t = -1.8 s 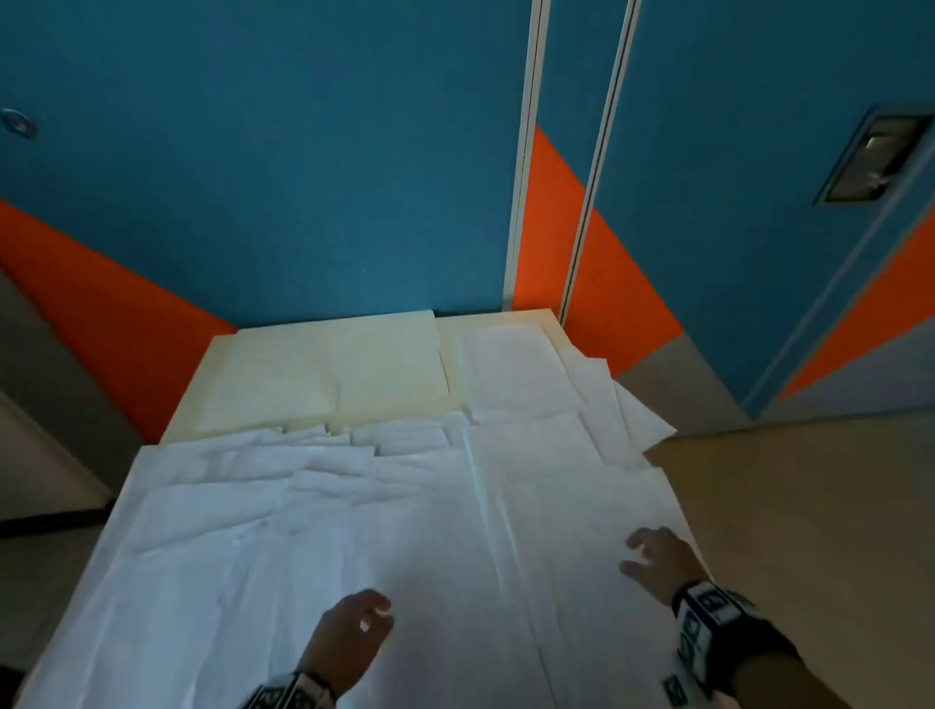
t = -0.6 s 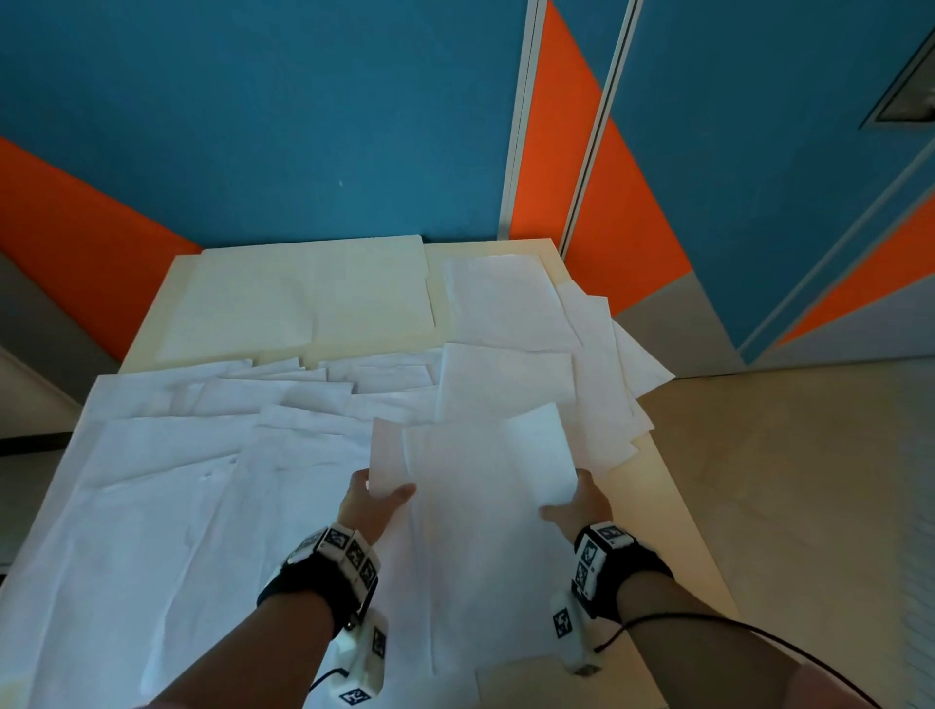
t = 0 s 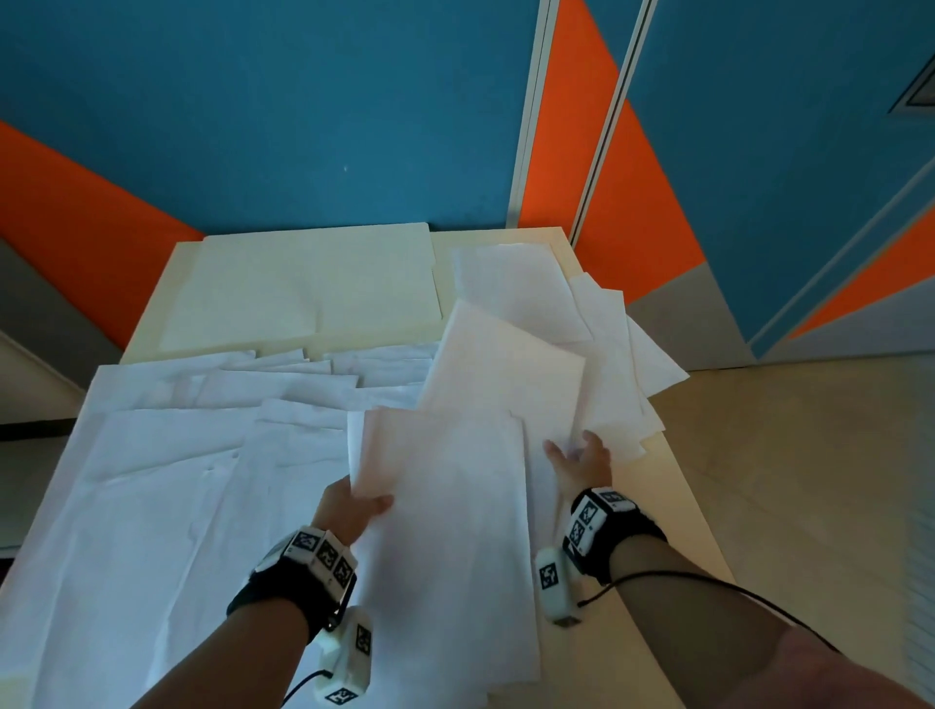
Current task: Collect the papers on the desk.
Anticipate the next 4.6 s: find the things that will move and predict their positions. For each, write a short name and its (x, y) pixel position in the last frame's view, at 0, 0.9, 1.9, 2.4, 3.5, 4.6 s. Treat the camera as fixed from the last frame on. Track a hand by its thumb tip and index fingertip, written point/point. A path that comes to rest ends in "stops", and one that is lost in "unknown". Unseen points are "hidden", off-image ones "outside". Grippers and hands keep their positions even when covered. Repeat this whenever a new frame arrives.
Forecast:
stack of white papers: (446, 541) (416, 496) (470, 415) (491, 451) (477, 451) (369, 440)
bunch of white sheets: (285, 504) (285, 504) (285, 504) (268, 557) (140, 543) hidden
left hand: (389, 503)/(374, 489) (350, 453)/(358, 455) (322, 563)/(262, 552) (303, 531)/(285, 537) (145, 459)/(145, 448) (282, 397)/(269, 382)
right hand: (545, 444)/(581, 434) (444, 484)/(465, 433) (512, 416)/(518, 409) (535, 450)/(541, 444) (530, 448)/(532, 445) (449, 389)/(432, 407)

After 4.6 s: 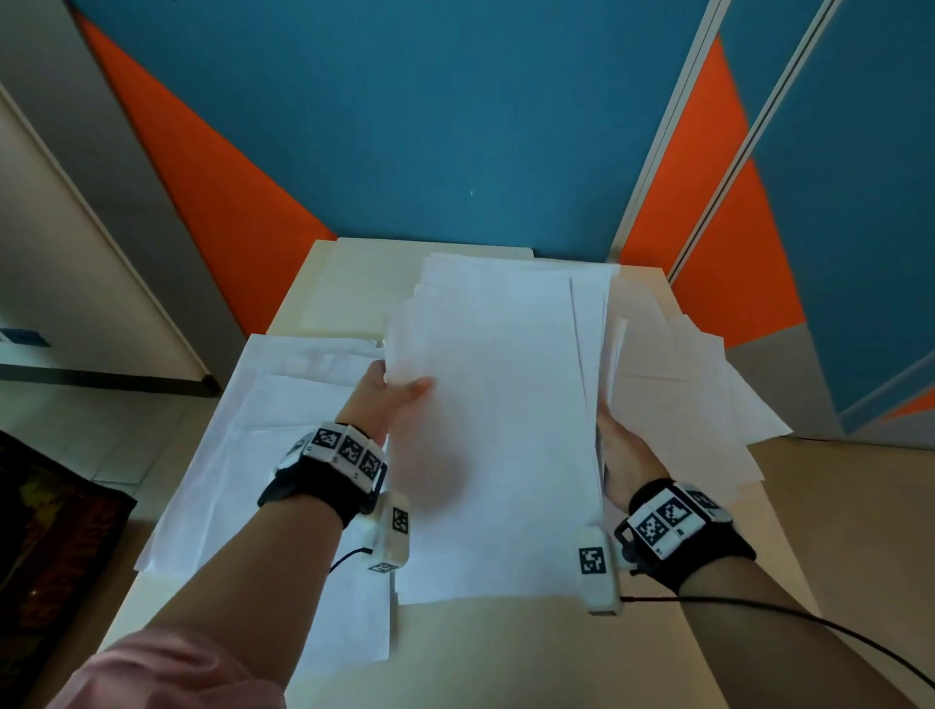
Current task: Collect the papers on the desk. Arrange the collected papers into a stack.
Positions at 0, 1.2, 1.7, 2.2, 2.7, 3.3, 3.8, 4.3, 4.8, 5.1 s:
stack of white papers: (497, 431) (480, 442) (482, 437) (479, 441) (462, 437) (405, 429) (447, 433) (472, 415) (501, 385) (506, 377)
bunch of white sheets: (299, 453) (306, 515) (303, 500) (274, 476) (325, 447) hidden hidden hidden hidden hidden
bunch of white sheets: (643, 329) (643, 329) (643, 329) (643, 329) (643, 329) (643, 329) (643, 329) (643, 329) (643, 329) (624, 324)
left hand: (430, 379)/(412, 366) (250, 499)/(212, 495) (246, 487)/(226, 465) (210, 440)/(205, 438) (267, 423)/(274, 417) (347, 404)/(362, 401) (403, 415)/(387, 420) (425, 405)/(406, 408) (463, 372)/(442, 381) (465, 369)/(448, 374)
right hand: (581, 396)/(557, 412) (522, 429)/(530, 415) (526, 427)/(533, 414) (524, 427)/(530, 418) (480, 423)/(489, 411) (464, 429)/(473, 409) (507, 409)/(510, 398) (664, 432)/(672, 427) (687, 380)/(697, 378) (657, 369)/(688, 372)

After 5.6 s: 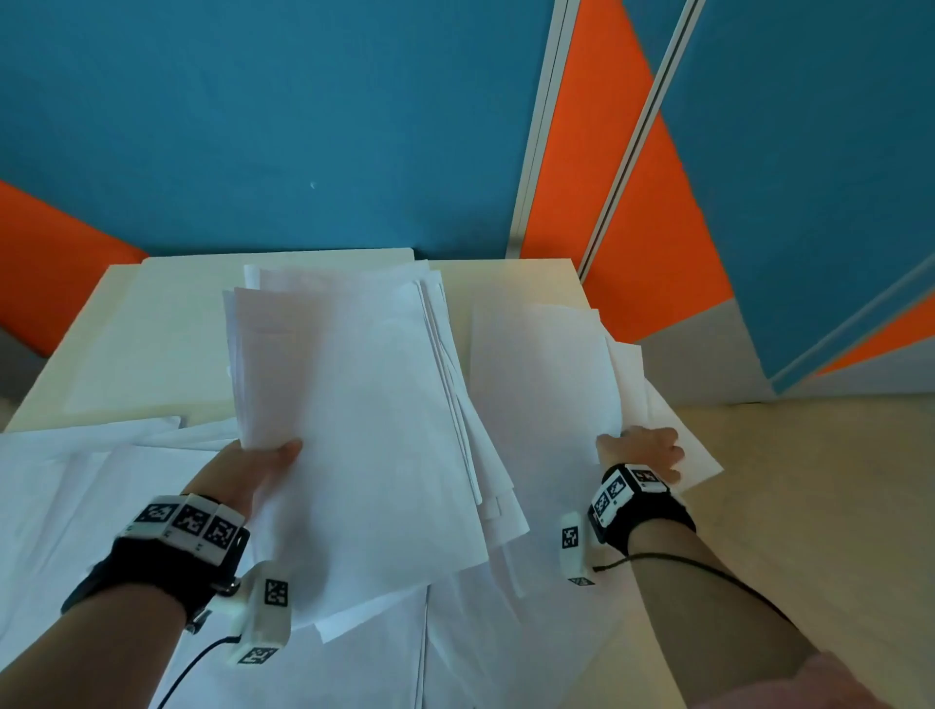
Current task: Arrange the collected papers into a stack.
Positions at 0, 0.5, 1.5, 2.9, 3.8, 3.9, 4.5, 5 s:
stack of white papers: (365, 441) (363, 453) (304, 480) (290, 471) (315, 454) (317, 453) (316, 456) (273, 490)
bunch of white sheets: (548, 417) (544, 431) (411, 421) hidden hidden hidden hidden hidden
bunch of white sheets: (679, 446) (679, 446) (679, 446) (562, 443) (553, 460) (553, 463) (530, 476) (534, 393)
left hand: (300, 445)/(289, 446) (299, 454)/(289, 455) (260, 474)/(256, 478) (211, 491)/(202, 488) (242, 474)/(234, 469) (245, 474)/(236, 467) (243, 480)/(235, 471) (191, 507)/(175, 503)
right hand: (614, 448)/(625, 453) (605, 469)/(611, 452) (504, 441)/(500, 417) (556, 491)/(587, 462) (598, 456)/(633, 434) (598, 459)/(636, 429) (587, 482)/(597, 436) (612, 390)/(612, 365)

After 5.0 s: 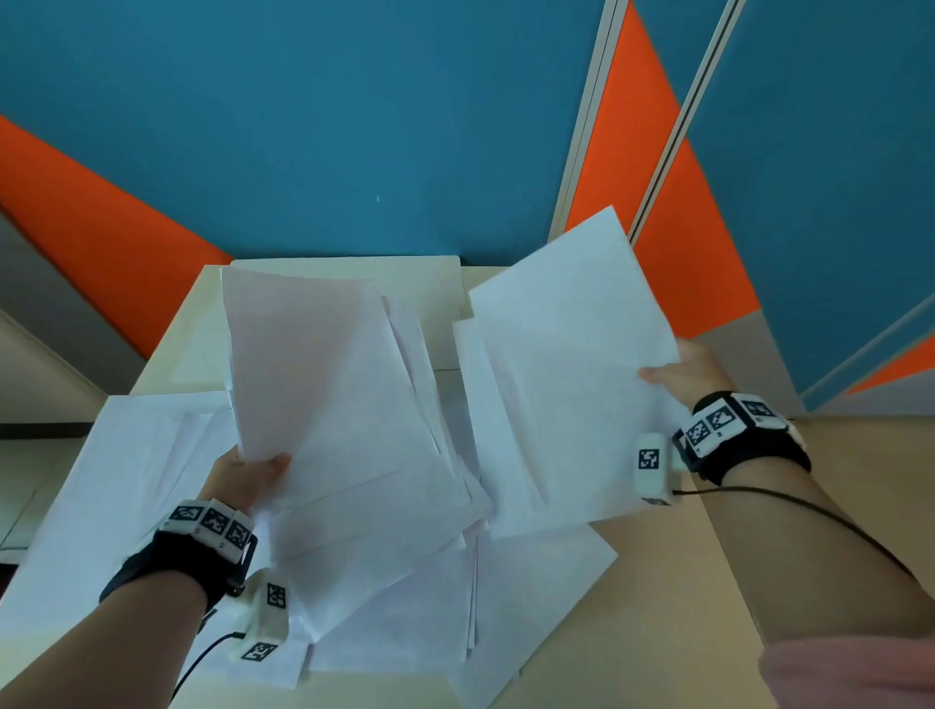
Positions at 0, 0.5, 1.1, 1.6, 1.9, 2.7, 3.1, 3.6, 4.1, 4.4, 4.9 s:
stack of white papers: (351, 446) (320, 433) (357, 445) (408, 424) (509, 408) (449, 450) (436, 444) (383, 448) (381, 464) (465, 432) (556, 423)
bunch of white sheets: (570, 380) (477, 364) hidden hidden hidden hidden hidden hidden hidden hidden hidden
bunch of white sheets: (190, 460) (190, 460) (190, 460) (190, 460) (247, 507) (251, 506) (170, 423) (315, 433) hidden hidden hidden
bunch of white sheets: (402, 621) (402, 621) (402, 621) (402, 621) (402, 621) (402, 621) (402, 621) (402, 621) (402, 621) (402, 621) (399, 525)
left hand: (289, 453)/(276, 450) (277, 452)/(270, 448) (268, 425)/(302, 437) (323, 439)/(324, 436) (217, 524)/(181, 506) (169, 520)/(162, 521) (22, 441)/(31, 428) (218, 452)/(225, 441) (328, 477)/(325, 454) (350, 434)/(356, 447) (354, 528)/(333, 534)
right hand: (642, 371)/(642, 351) (552, 365)/(552, 336) (415, 446)/(422, 409) (453, 424)/(476, 402) (530, 409)/(555, 390) (463, 452)/(504, 424) (474, 438)/(497, 423) (406, 441)/(442, 416) (454, 383)/(489, 396) (510, 435)/(544, 419) (611, 434)/(613, 427)

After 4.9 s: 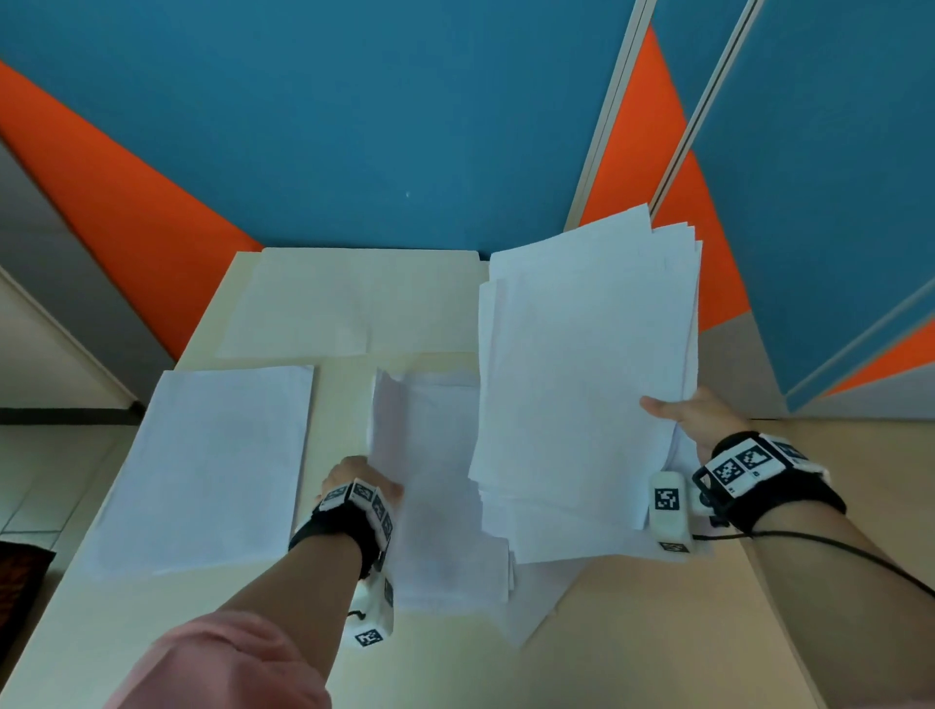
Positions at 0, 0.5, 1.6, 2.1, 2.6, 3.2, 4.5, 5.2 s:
stack of white papers: (587, 392) (595, 397) (562, 337) (541, 329) (512, 370) (436, 456) (182, 495) (177, 497)
bunch of white sheets: (435, 490) (389, 420) (352, 333) (320, 266) (366, 336) hidden hidden hidden
bunch of white sheets: hidden (456, 560) (456, 560) (456, 560) (456, 560) hidden (417, 492) (286, 390)
left hand: (399, 488)/(380, 493) (335, 425)/(318, 434) (262, 278)/(268, 258) (241, 252)/(252, 238) (295, 317)/(271, 315) (393, 451)/(387, 413) (111, 503)/(112, 504) (106, 505)/(94, 516)
right hand: (637, 401)/(640, 395) (643, 403)/(646, 398) (608, 355)/(612, 347) (576, 347)/(581, 339) (535, 385)/(544, 369) (536, 393)/(531, 406) (478, 485)/(514, 464) (414, 373)/(424, 358)

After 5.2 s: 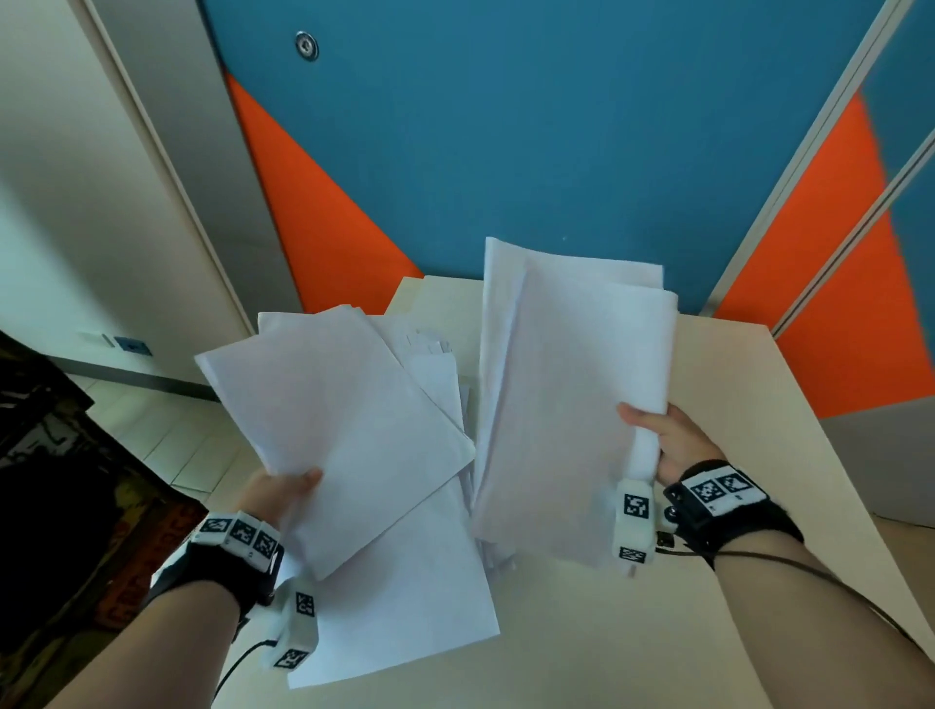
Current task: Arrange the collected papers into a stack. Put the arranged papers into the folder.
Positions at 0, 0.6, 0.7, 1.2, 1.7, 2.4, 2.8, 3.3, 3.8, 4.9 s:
stack of white papers: (365, 482) (503, 474) (517, 473) (602, 475) (598, 480) (609, 485) (550, 491) (600, 340) (596, 375) (588, 422)
bunch of white sheets: (380, 444) (380, 444) (380, 444) (380, 444) (398, 458) (490, 441) hidden hidden hidden hidden
left hand: (320, 478)/(304, 485) (411, 400)/(426, 437) (458, 413)/(457, 434) (380, 449)/(370, 442) (365, 496)/(342, 496) (440, 447)/(430, 450) (510, 501)/(502, 474) (542, 414)/(533, 374) (547, 414)/(533, 357) (531, 415)/(511, 354)
right hand: (612, 408)/(606, 395) (559, 455)/(559, 437) (574, 462)/(567, 448) (645, 452)/(648, 441) (658, 463)/(652, 449) (655, 464)/(655, 453) (679, 424)/(660, 448) (677, 402)/(716, 389) (664, 420)/(691, 398) (646, 445)/(664, 414)

